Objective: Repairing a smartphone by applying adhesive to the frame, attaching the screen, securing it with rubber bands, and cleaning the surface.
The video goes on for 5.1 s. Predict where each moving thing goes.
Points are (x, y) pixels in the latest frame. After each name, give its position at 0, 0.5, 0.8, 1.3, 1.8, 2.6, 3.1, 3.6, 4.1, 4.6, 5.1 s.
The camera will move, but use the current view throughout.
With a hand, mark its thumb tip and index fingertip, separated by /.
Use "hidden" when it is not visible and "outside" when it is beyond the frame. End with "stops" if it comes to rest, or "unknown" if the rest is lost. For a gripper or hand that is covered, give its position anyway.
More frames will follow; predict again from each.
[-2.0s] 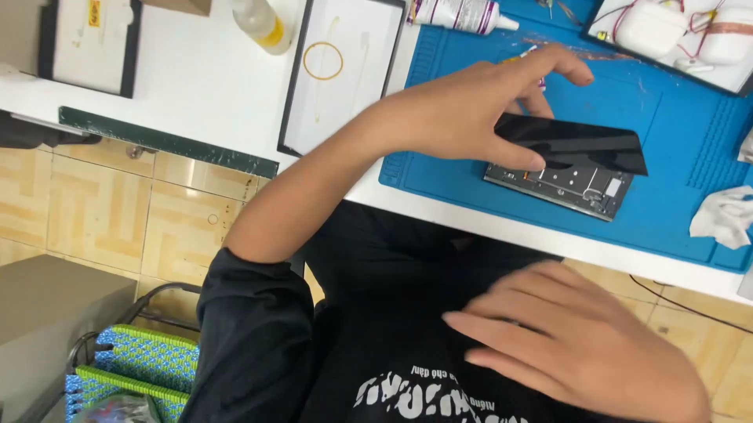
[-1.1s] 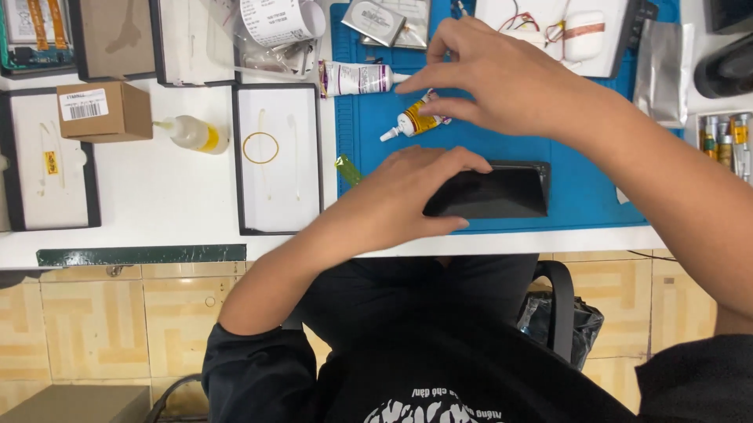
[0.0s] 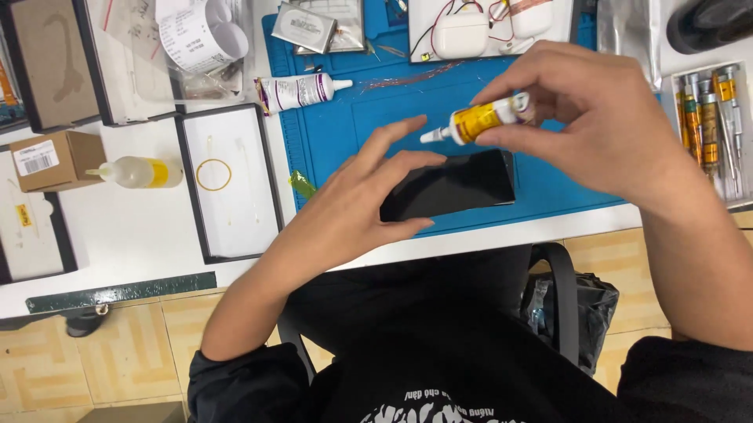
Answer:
black phone screen panel: (447, 187) (447, 183) (444, 177) (430, 167) (429, 156) (424, 160) (428, 160) stops
yellow-labelled glue tube: (482, 119) (450, 125) (476, 90) (579, 266) (478, 225) (498, 248) (497, 245) (492, 239) (500, 241) (501, 235) (497, 234)
white glue tube cap: (433, 136) (420, 151) (416, 155) (398, 127) (398, 123) (406, 131) (408, 131) (413, 132) stops
left hand: (430, 223)/(444, 160) (431, 217)/(439, 158) (427, 211)/(439, 168) (434, 193)/(433, 112) (423, 195)/(426, 119) (418, 203)/(419, 127) (422, 199)/(425, 123) (422, 203)/(424, 128) (423, 204)/(428, 129) stops
right hand: (480, 139)/(479, 98) (452, 139)/(435, 105) (484, 102)/(467, 74) (576, 218)/(581, 226) (482, 229)/(498, 213) (491, 248)/(528, 231) (492, 242)/(524, 232) (490, 233)/(516, 224) (495, 237)/(527, 229) (496, 226)/(524, 219) (490, 228)/(519, 218)

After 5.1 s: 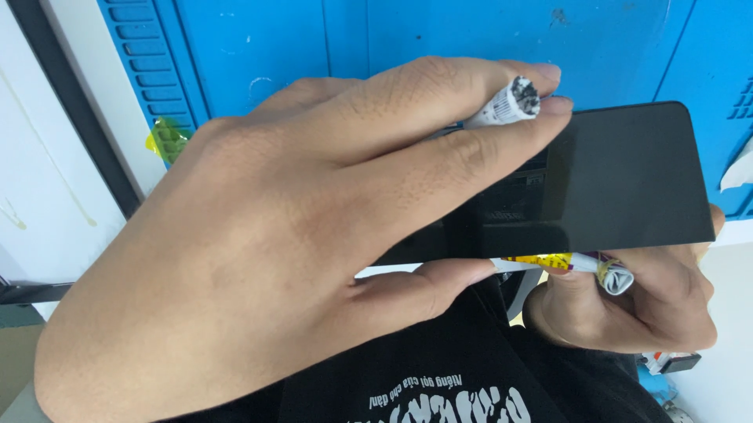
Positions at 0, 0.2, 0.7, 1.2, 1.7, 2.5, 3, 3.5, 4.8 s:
black phone screen panel: (535, 188) (534, 187) (541, 190) (523, 187) (517, 177) (525, 182) (532, 177) (531, 180) (543, 174)
yellow-labelled glue tube: (553, 261) (557, 260) (564, 264) outside outside outside outside outside outside
white glue tube cap: (507, 103) (506, 105) (512, 108) (476, 113) (484, 113) (511, 120) stops
left hand: (488, 258)/(578, 103) (488, 259)/(580, 104) (497, 266)/(598, 115) (460, 248)/(546, 115) (465, 247)/(543, 112) (476, 251)/(537, 121) (480, 247)/(535, 118) (480, 246)/(537, 122) (491, 246)/(528, 129)
right hand: (555, 266)/(592, 239) (559, 255)/(596, 230) (573, 265)/(604, 235) outside unknown

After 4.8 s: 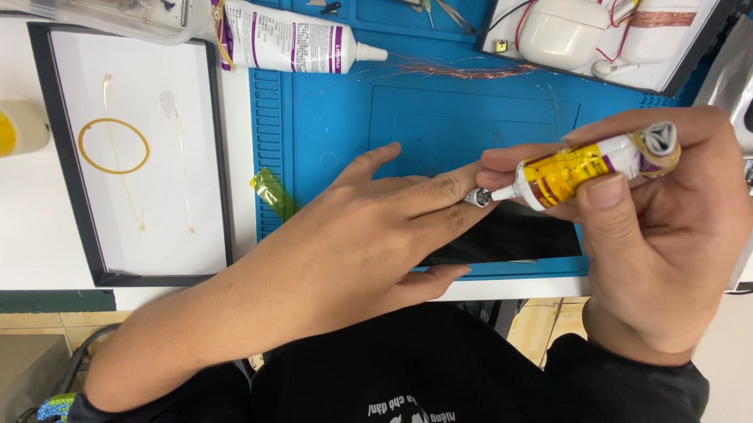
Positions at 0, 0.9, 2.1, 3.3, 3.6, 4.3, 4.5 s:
black phone screen panel: (494, 233) (490, 235) (493, 233) (452, 251) (477, 247) (485, 244) (481, 239)
yellow-labelled glue tube: (576, 173) (580, 181) (579, 176) (445, 196) (527, 132) (533, 100) (533, 100)
white glue tube cap: (478, 197) (484, 198) (484, 197) (475, 165) (472, 156) (480, 95) (480, 95)
left hand: (463, 277)/(486, 205) (459, 275)/(502, 205) (461, 277)/(498, 204) (461, 278)/(476, 242) (442, 278)/(494, 229) (448, 266)/(521, 221) (444, 262)/(524, 221)
right hand: (592, 172)/(602, 140) (590, 185)/(607, 152) (593, 177)/(603, 144) (498, 254)/(493, 214) (580, 186)/(589, 159) (507, 285)/(517, 251) (504, 272)/(508, 241)

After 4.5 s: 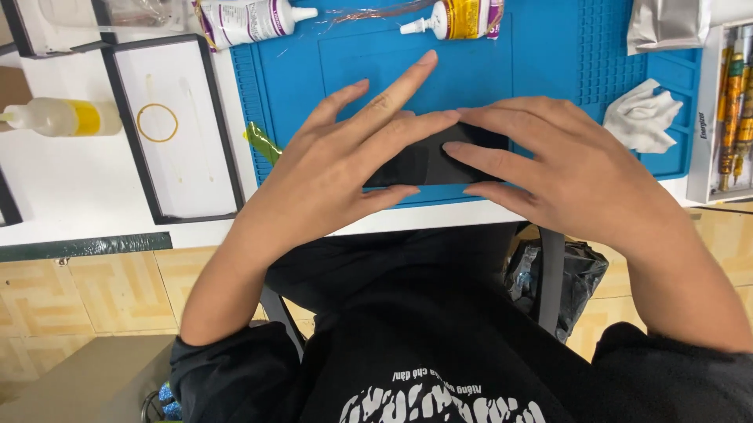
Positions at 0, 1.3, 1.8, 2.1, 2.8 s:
left hand: (414, 186)/(451, 116) (359, 178)/(338, 168) (355, 176)/(341, 164) (359, 176)/(344, 164) (367, 179)/(356, 167)
right hand: (471, 186)/(456, 148) (485, 180)/(464, 151) (485, 181)/(465, 153) (485, 180)/(464, 153) (464, 168)/(447, 150)

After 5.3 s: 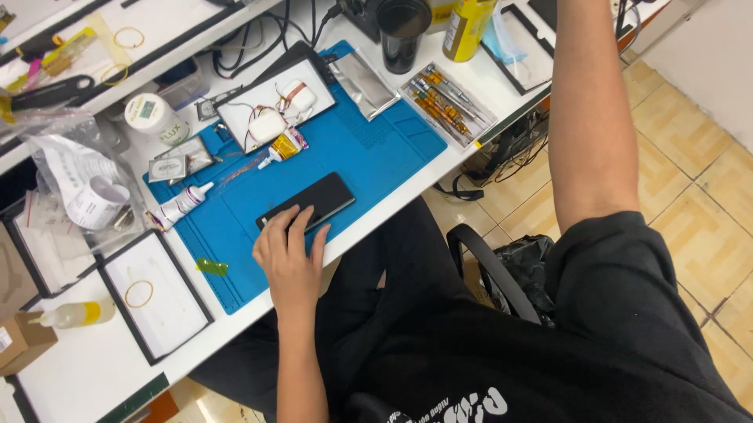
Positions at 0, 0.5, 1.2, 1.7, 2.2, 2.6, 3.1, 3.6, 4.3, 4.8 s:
black phone screen panel: (308, 206) (304, 210) (299, 215) (283, 207) (276, 215) (271, 220) (279, 215) (278, 212) (283, 210) (291, 209)
white cleaning cloth: hidden hidden (341, 167) (300, 200) (267, 215) (278, 238) (284, 255) (286, 244) (290, 245) (305, 235)
left hand: (323, 223)/(310, 211) (322, 228)/(311, 207) (314, 241)/(315, 217) (311, 224)/(316, 210) (310, 224)/(312, 209) (312, 233)/(320, 226) (313, 238)/(322, 232) (336, 259)/(334, 250) (256, 250)/(257, 257) (269, 255)/(271, 257)

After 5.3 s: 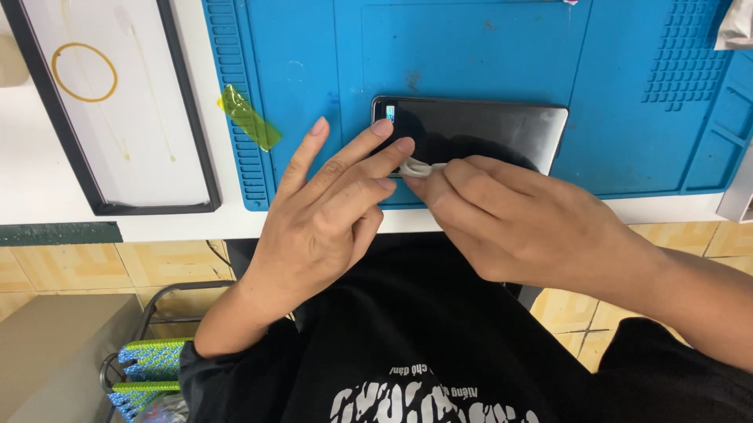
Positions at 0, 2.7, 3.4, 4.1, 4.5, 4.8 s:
black phone screen panel: (467, 140) (462, 132) (469, 140) (478, 129) (488, 118) (485, 115)
white cleaning cloth: (415, 169) hidden (437, 165) (578, 195) (536, 167) (533, 173)
left hand: (368, 181)/(385, 197) (436, 165)/(440, 133) (416, 178)/(419, 158) (409, 186)/(411, 152) (403, 188)/(413, 142) (397, 194)/(399, 137)

